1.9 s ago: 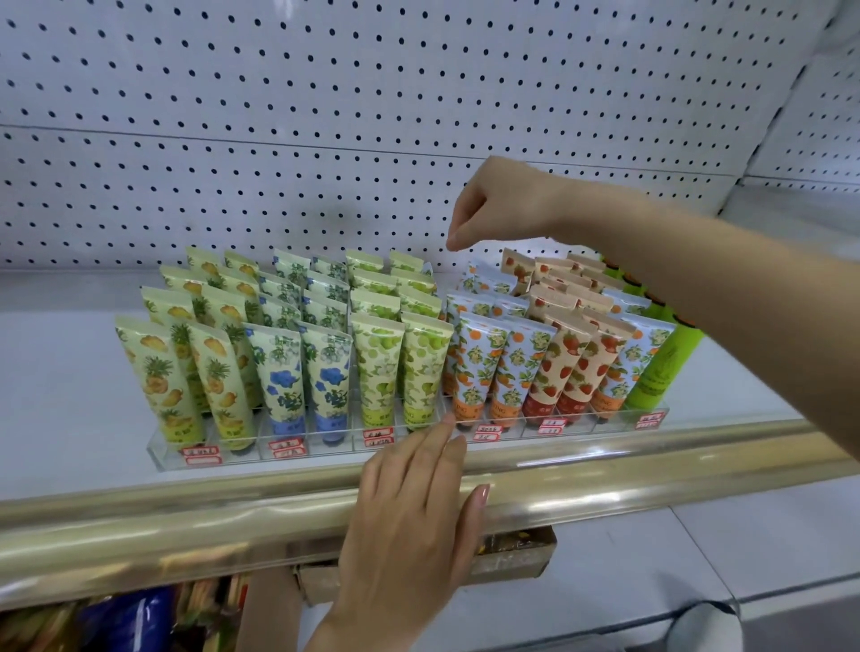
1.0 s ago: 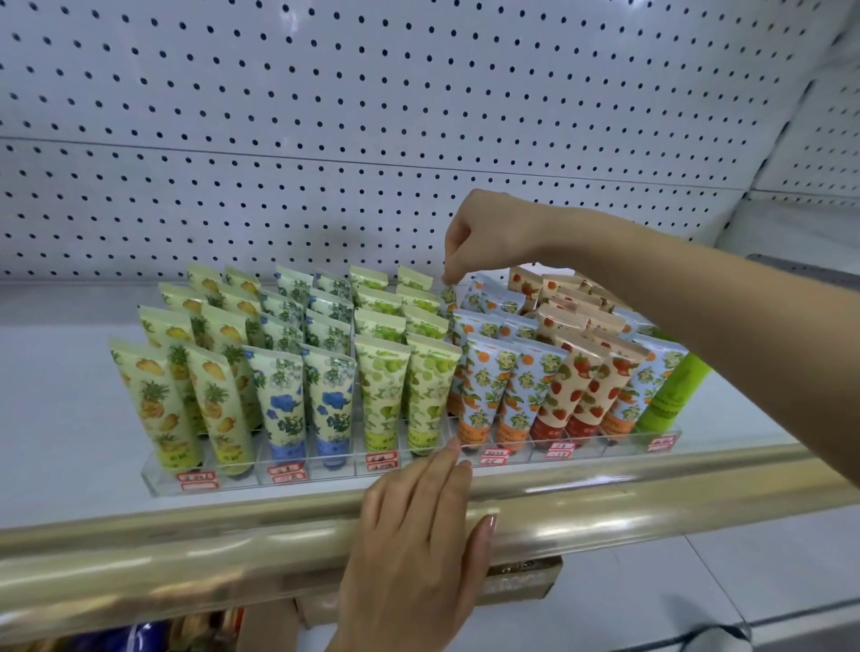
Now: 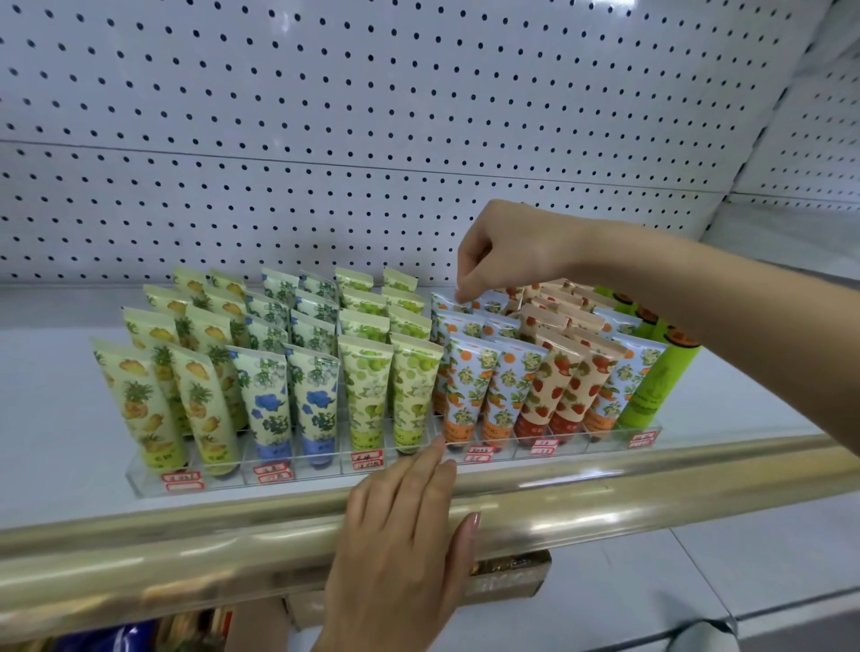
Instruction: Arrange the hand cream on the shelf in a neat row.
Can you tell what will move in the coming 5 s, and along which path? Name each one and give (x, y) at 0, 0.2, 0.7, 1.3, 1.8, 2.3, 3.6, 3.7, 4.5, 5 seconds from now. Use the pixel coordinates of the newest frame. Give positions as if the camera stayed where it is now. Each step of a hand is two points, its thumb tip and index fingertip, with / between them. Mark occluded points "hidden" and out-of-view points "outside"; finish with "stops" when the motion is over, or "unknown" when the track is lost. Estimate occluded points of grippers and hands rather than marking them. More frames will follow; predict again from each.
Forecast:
light blue orange-print hand cream tube: (489, 300) (489, 300) (489, 300) (489, 300) (489, 300) (472, 285) (440, 287) (441, 288) (471, 284) (471, 284)
left hand: (473, 505)/(452, 460) (474, 504)/(452, 460) (468, 494)/(448, 454) (460, 505)/(438, 440) (423, 532)/(403, 486) (417, 538)/(405, 483) (414, 540)/(404, 491) (413, 541)/(402, 495) (413, 524)/(399, 500) (409, 523)/(396, 499)
right hand: (455, 297)/(473, 298) (454, 296)/(470, 298) (465, 257)/(475, 261) (454, 253)/(466, 258) (459, 252)/(470, 254) (456, 274)/(476, 278) (431, 277)/(452, 271) (431, 278)/(450, 273) (470, 256)/(493, 257) (511, 283)/(540, 292)

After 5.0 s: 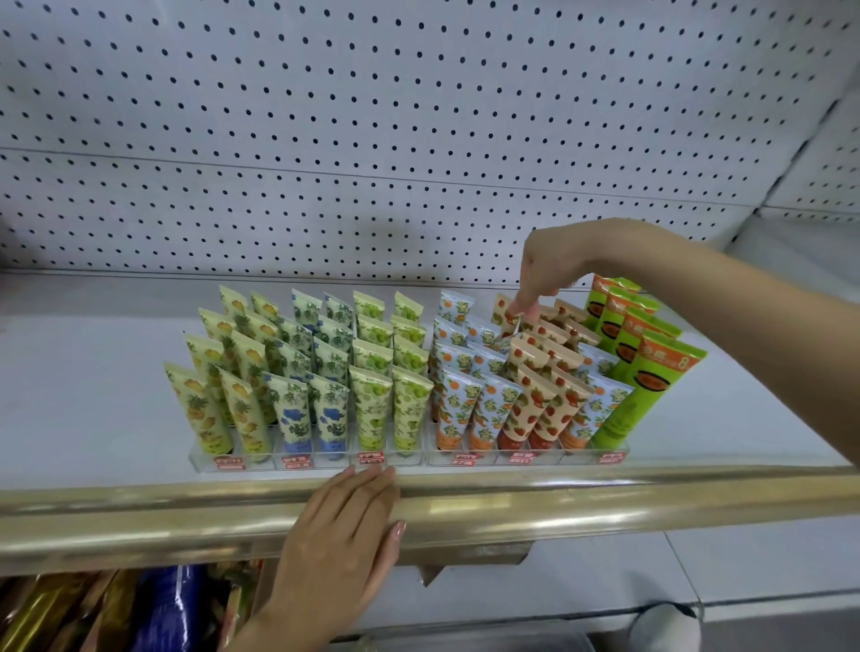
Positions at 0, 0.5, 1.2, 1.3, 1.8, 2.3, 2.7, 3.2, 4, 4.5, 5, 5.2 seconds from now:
beige strawberry-print hand cream tube: (536, 331) (532, 329) (522, 333) (523, 332) (527, 338) (525, 337) (520, 335) stops
right hand: (506, 315)/(531, 325) (508, 313)/(540, 332) (505, 319)/(529, 330) (504, 318)/(527, 326) (497, 326)/(530, 298) (496, 324)/(528, 304) (504, 320)/(532, 306) (499, 322)/(533, 307) (498, 318)/(519, 308) (465, 297)/(481, 300) (458, 294)/(474, 297) (462, 294)/(481, 299)

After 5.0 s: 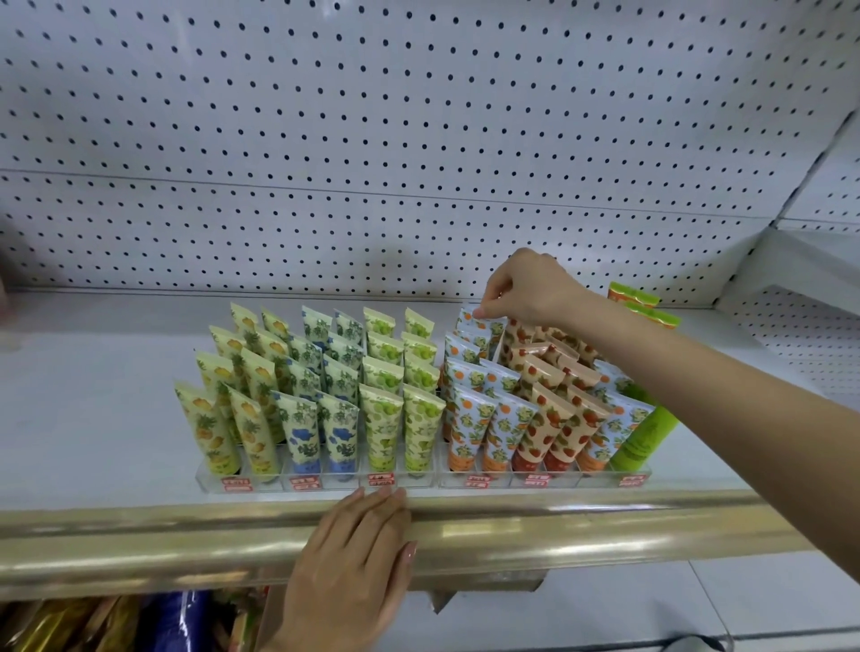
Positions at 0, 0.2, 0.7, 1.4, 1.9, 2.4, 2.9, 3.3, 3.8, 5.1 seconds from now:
light blue orange-print hand cream tube: (474, 319) (476, 321) (484, 323) (483, 323) (483, 323) (483, 323) (481, 324) (482, 320) (479, 325) (449, 326)
right hand: (468, 310)/(485, 313) (472, 309)/(492, 315) (476, 297)/(493, 306) (492, 333)/(502, 334) (486, 327)/(514, 332) (515, 337)/(529, 334) (479, 306)/(489, 308) (477, 315)/(491, 320) (474, 296)/(487, 298) (432, 306)/(449, 306)

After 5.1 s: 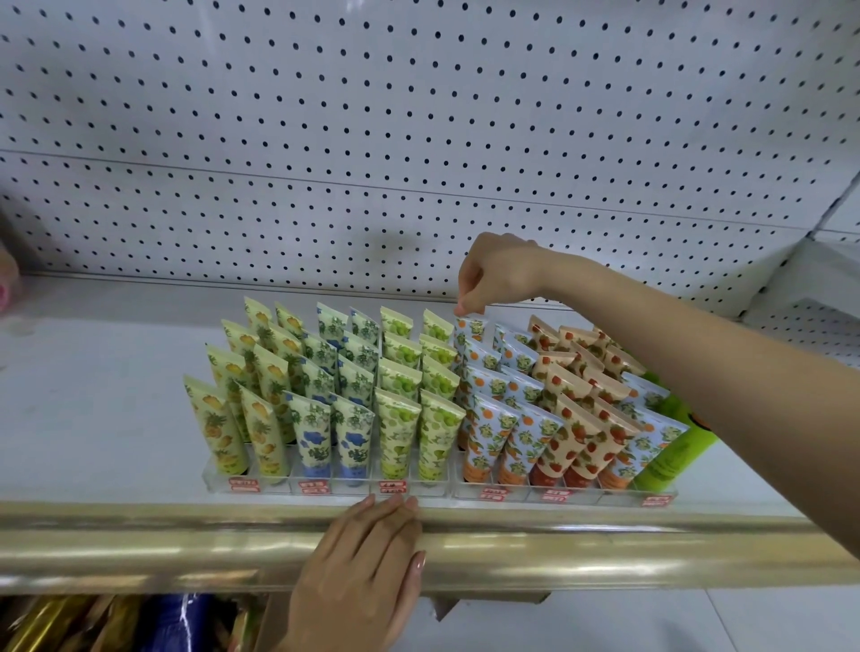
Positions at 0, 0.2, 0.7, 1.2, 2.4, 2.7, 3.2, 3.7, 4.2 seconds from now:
right hand: (451, 308)/(469, 308) (458, 313)/(477, 312) (466, 321)/(490, 320) (470, 321)/(487, 323) (548, 347)/(570, 346) (547, 343)/(572, 347) (546, 321)/(571, 330) (537, 314)/(554, 319) (532, 318)/(553, 323)

